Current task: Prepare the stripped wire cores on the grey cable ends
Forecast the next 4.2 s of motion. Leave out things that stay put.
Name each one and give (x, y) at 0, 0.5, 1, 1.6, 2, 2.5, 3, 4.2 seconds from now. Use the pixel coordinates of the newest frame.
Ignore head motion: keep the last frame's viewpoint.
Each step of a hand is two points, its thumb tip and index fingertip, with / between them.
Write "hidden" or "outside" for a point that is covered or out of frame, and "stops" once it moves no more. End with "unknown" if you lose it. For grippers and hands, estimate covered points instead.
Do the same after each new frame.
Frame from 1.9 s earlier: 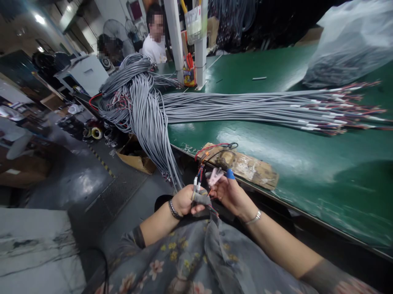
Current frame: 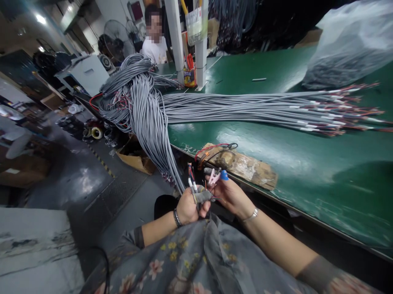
left hand: (210, 191)/(205, 196) (210, 191)/(205, 196) (207, 192)/(204, 197) (208, 189)/(205, 195) (209, 190)/(205, 196) (210, 190)/(205, 196) (209, 193)/(205, 200) (207, 194)/(203, 203)
right hand: (219, 172)/(209, 176) (220, 171)/(211, 175) (220, 172)/(212, 176) (222, 171)/(211, 175) (222, 170)/(212, 175) (222, 170)/(211, 175) (221, 170)/(212, 176) (220, 181)/(211, 189)

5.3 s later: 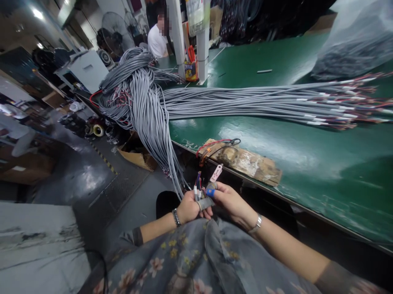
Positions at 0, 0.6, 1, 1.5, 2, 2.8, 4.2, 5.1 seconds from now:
small bunch of grey cables with stripped ends: (198, 193) (193, 191) (190, 189) (188, 188) (188, 187) (197, 185) stops
left hand: (215, 198)/(210, 208) (209, 190)/(205, 199) (205, 187)/(202, 195) (203, 186)/(200, 194) (202, 187)/(200, 193) (213, 186)/(208, 193) stops
right hand: (206, 189)/(208, 193) (201, 187)/(203, 191) (203, 186)/(207, 191) (206, 188)/(207, 191) (223, 171)/(215, 178) (221, 164)/(212, 171) (224, 163)/(213, 171) (224, 167)/(213, 170)

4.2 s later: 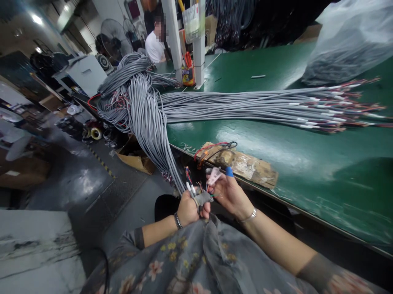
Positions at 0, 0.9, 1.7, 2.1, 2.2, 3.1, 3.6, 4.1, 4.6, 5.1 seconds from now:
left hand: (210, 192)/(207, 199) (209, 189)/(205, 197) (208, 187)/(204, 195) (206, 189)/(204, 196) (205, 190)/(202, 197) (205, 187)/(202, 192) (203, 189)/(201, 197) (210, 197)/(206, 205) (210, 192)/(209, 198) (210, 189)/(209, 196)
right hand: (222, 166)/(211, 173) (221, 170)/(211, 173) (221, 170)/(210, 175) (223, 169)/(214, 173) (224, 169)/(213, 173) (221, 169)/(212, 173) (216, 185)/(208, 189) (207, 191)/(208, 194) (221, 171)/(213, 178) (222, 169)/(209, 175)

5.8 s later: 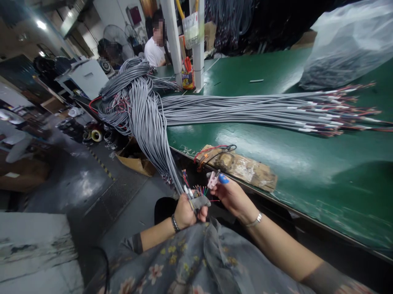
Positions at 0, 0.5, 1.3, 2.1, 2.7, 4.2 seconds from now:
left hand: (206, 195)/(206, 203) (210, 192)/(210, 200) (210, 194)/(208, 200) (207, 196)/(205, 203) (202, 187)/(200, 196) (203, 194)/(202, 199)
right hand: (220, 174)/(212, 178) (223, 174)/(215, 184) (218, 172)/(211, 174) (221, 180)/(212, 187) (222, 175)/(209, 182) (220, 193)/(216, 195)

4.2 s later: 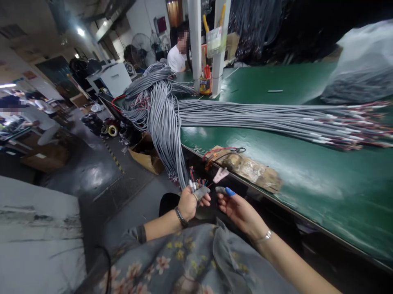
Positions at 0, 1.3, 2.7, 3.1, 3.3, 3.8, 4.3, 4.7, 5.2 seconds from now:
small bunch of grey cables with stripped ends: (195, 186) (191, 208) (171, 193) (166, 199) (196, 199) (207, 196) (200, 195) (195, 193) (195, 194)
left hand: (209, 186)/(207, 192) (207, 211)/(202, 219) (177, 209)/(178, 194) (171, 195)/(179, 201) (202, 204)/(204, 189) (223, 198)/(215, 204) (218, 199)/(210, 207) (211, 193)/(207, 204) (211, 194)/(207, 204)
right hand: (225, 189)/(221, 191) (208, 208)/(210, 209) (172, 195)/(171, 197) (209, 204)/(208, 207) (211, 209)/(211, 217) (220, 197)/(222, 201) (211, 193)/(215, 199) (212, 193)/(212, 194) (209, 190)/(211, 195)

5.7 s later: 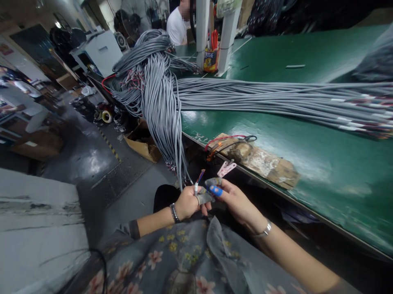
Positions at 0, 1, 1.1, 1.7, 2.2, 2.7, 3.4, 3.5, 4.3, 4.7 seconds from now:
small bunch of grey cables with stripped ends: (197, 189) (195, 186) (194, 186) (195, 187) (195, 189) (195, 188) (196, 187) (196, 187) (199, 181) (199, 184)
left hand: (216, 194)/(209, 203) (212, 188)/(207, 194) (211, 188)/(207, 193) (212, 190)/(205, 200) (214, 194)/(205, 200) (213, 195)/(205, 200) (212, 189)/(205, 196) (213, 189)/(206, 197) (216, 183)/(209, 193) (218, 189)/(210, 196)
right hand: (210, 186)/(209, 189) (212, 190)/(215, 193) (210, 195)/(216, 198) (211, 189)/(212, 192) (214, 187)/(215, 190) (215, 186)/(215, 191) (214, 188)/(215, 192) (215, 187)/(213, 190) (214, 178)/(216, 185) (237, 172)/(225, 180)

